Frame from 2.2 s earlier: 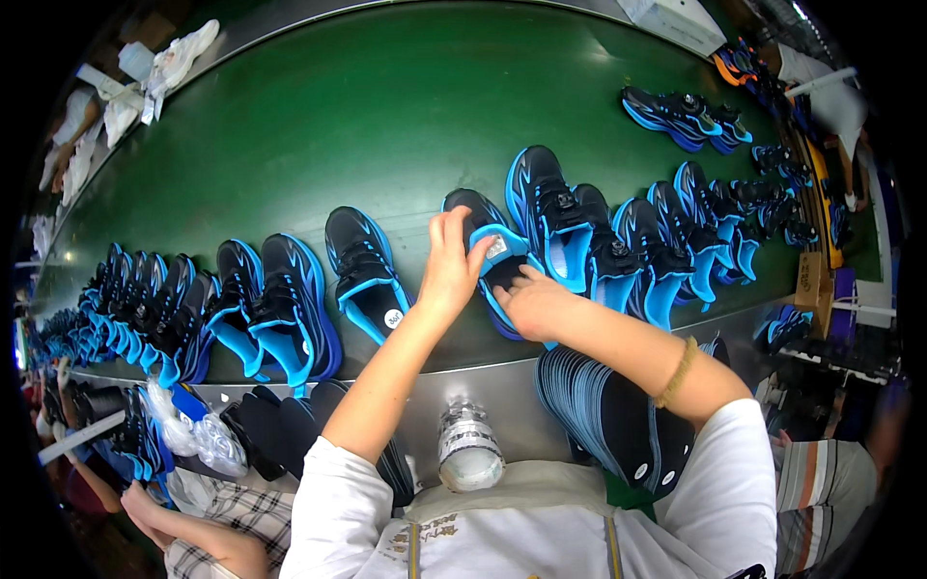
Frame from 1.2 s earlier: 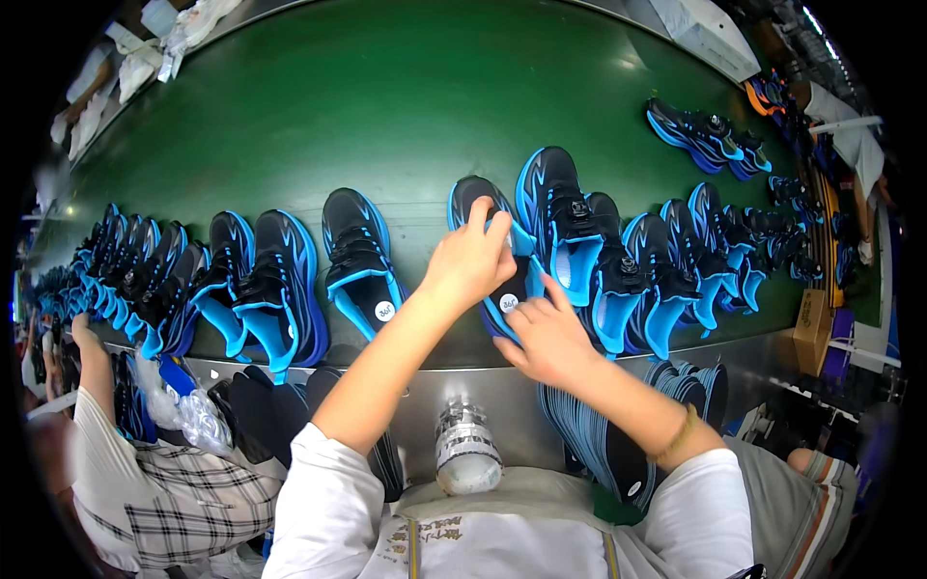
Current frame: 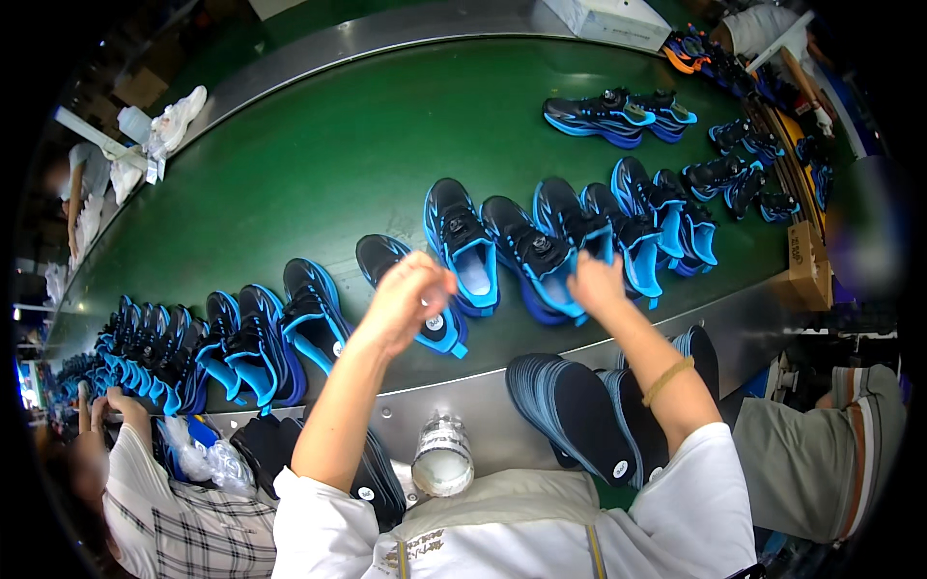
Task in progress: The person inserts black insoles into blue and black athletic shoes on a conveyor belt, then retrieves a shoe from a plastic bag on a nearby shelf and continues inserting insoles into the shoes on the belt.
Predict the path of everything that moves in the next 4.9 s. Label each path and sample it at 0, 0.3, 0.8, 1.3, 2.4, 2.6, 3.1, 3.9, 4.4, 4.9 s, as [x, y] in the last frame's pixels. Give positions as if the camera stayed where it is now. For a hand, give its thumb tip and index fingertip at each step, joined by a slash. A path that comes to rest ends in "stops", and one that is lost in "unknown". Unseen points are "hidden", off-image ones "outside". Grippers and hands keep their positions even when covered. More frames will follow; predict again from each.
black and blue athletic shoe: [461, 243] [461, 243] [465, 246] [486, 280] [485, 276] [490, 280] [484, 269] [489, 281] [477, 274] [478, 271]
black insole: hidden [654, 420] [663, 417] [525, 300] [507, 287] [512, 288] [509, 289] stops
black insole: hidden hidden hidden hidden hidden hidden hidden hidden [702, 374] [697, 392]
left hand: [431, 272]/[426, 278] [403, 290]/[396, 306] [479, 229]/[464, 210] [492, 238]/[480, 253] [497, 250]/[481, 273] [504, 252]/[488, 272] [525, 271]/[500, 261] [500, 283]/[493, 276] [455, 272]/[454, 264] [427, 258]/[434, 275]
right hand: [568, 280]/[581, 266] [599, 298]/[606, 274] [600, 477]/[628, 460] [553, 334]/[554, 328] [511, 309]/[510, 301] [514, 315]/[514, 308] [486, 300]/[484, 286] [546, 357]/[544, 333] [551, 359]/[545, 328] [692, 435]/[706, 405]

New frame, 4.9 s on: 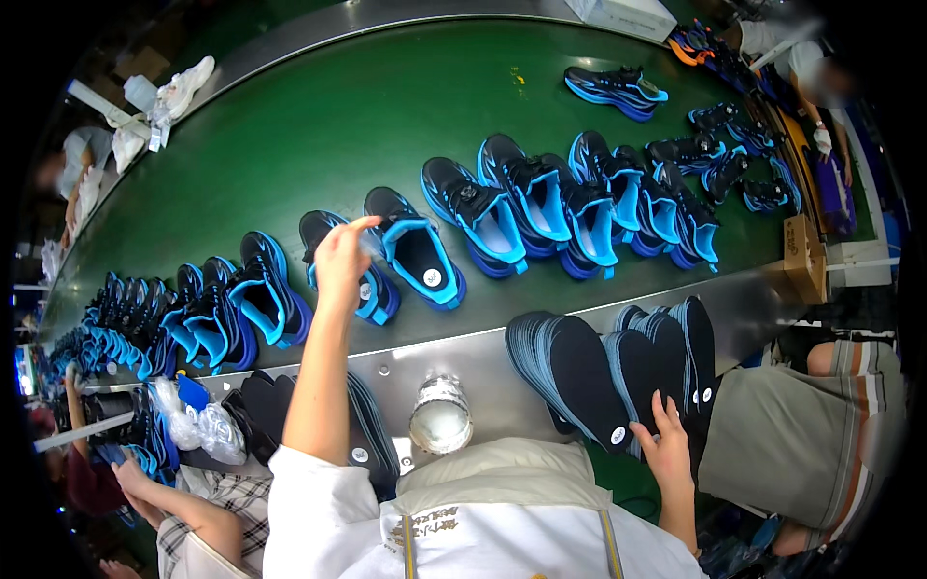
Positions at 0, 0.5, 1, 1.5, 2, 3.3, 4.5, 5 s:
black and blue athletic shoe: [474, 214] [473, 212] [476, 229] [472, 232] [476, 234] [451, 230] stops
black and blue athletic shoe: [524, 191] [524, 191] [524, 191] [524, 191] [524, 191] [524, 191] [517, 226] [517, 225]
black insole: [646, 379] [602, 235] [484, 229] [487, 236] [489, 244] [463, 237] stops
left hand: [350, 228]/[357, 244] [487, 221]/[463, 195] [481, 207]/[451, 216] [476, 198]/[451, 221] [479, 208]/[452, 226] [444, 217]/[436, 216] [524, 192]/[502, 214] [527, 194]/[505, 215]
right hand: [639, 426]/[658, 394] [615, 257]/[616, 255] [497, 253]/[499, 249] [513, 267]/[513, 262] [498, 266]/[501, 261] [500, 303]/[494, 281] [563, 270]/[562, 264] [549, 273]/[552, 264]

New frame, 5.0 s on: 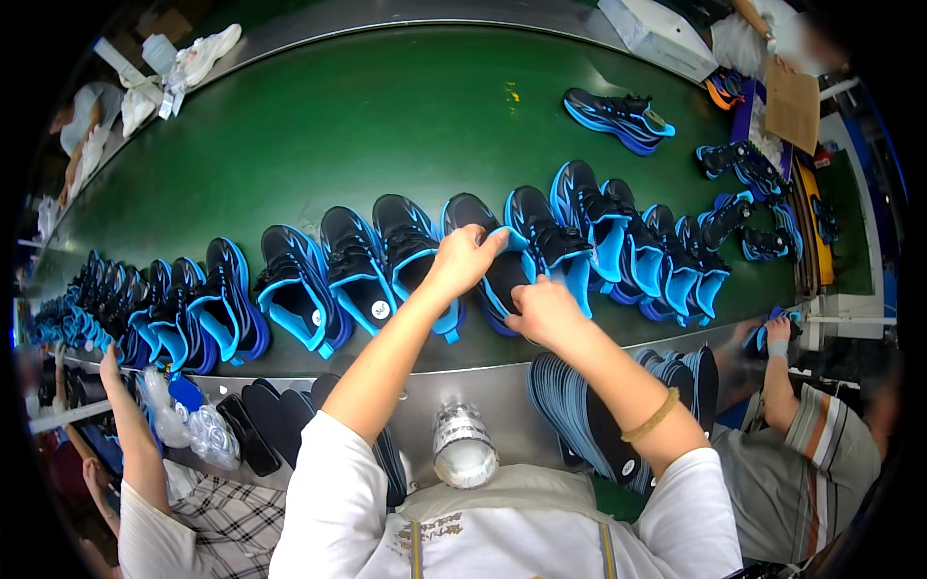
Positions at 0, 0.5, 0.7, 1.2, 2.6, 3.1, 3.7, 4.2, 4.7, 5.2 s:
black and blue athletic shoe: [488, 261] [482, 260] [485, 264] [488, 267] [482, 278] [472, 271] stops
black and blue athletic shoe: [550, 246] [550, 246] [550, 246] [550, 246] [550, 246] [550, 246] [556, 262] [560, 272] [551, 268] [553, 269]
black insole: [505, 278] [500, 271] [503, 273] hidden [498, 302] stops
black insole: hidden hidden hidden hidden hidden [681, 422] [681, 422] [707, 395] [556, 278] [564, 286]
left hand: [502, 229]/[478, 248] [498, 234]/[476, 252] [501, 240]/[477, 257] [506, 233]/[485, 243] [487, 264]/[485, 253] [473, 259]/[472, 250] [554, 260]/[531, 243] [565, 236]/[534, 243] [567, 243]/[537, 251] [571, 244]/[539, 257]
right hand: [517, 317]/[522, 306] [499, 292]/[500, 286] [504, 300]/[502, 287] [502, 298]/[497, 286] [566, 355]/[548, 327] [612, 279]/[617, 262] [703, 397]/[712, 374] [711, 428]/[725, 406] [568, 296]/[566, 294] [588, 317]/[586, 312]

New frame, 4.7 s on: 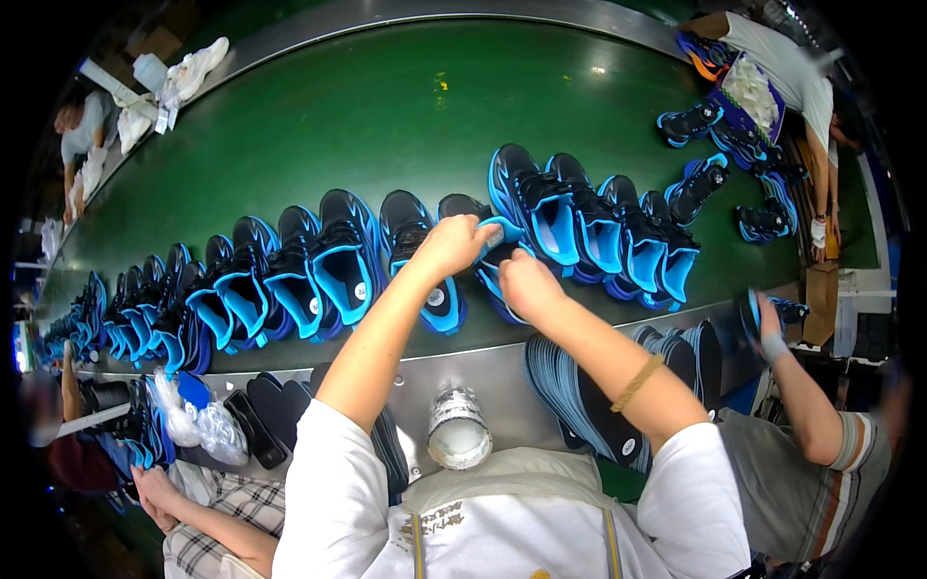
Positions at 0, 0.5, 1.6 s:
left hand: [495, 226]/[469, 237] [497, 228]/[471, 243] [500, 242]/[491, 220]
right hand: [505, 280]/[506, 278] [529, 301]/[529, 296] [490, 279]/[483, 276]

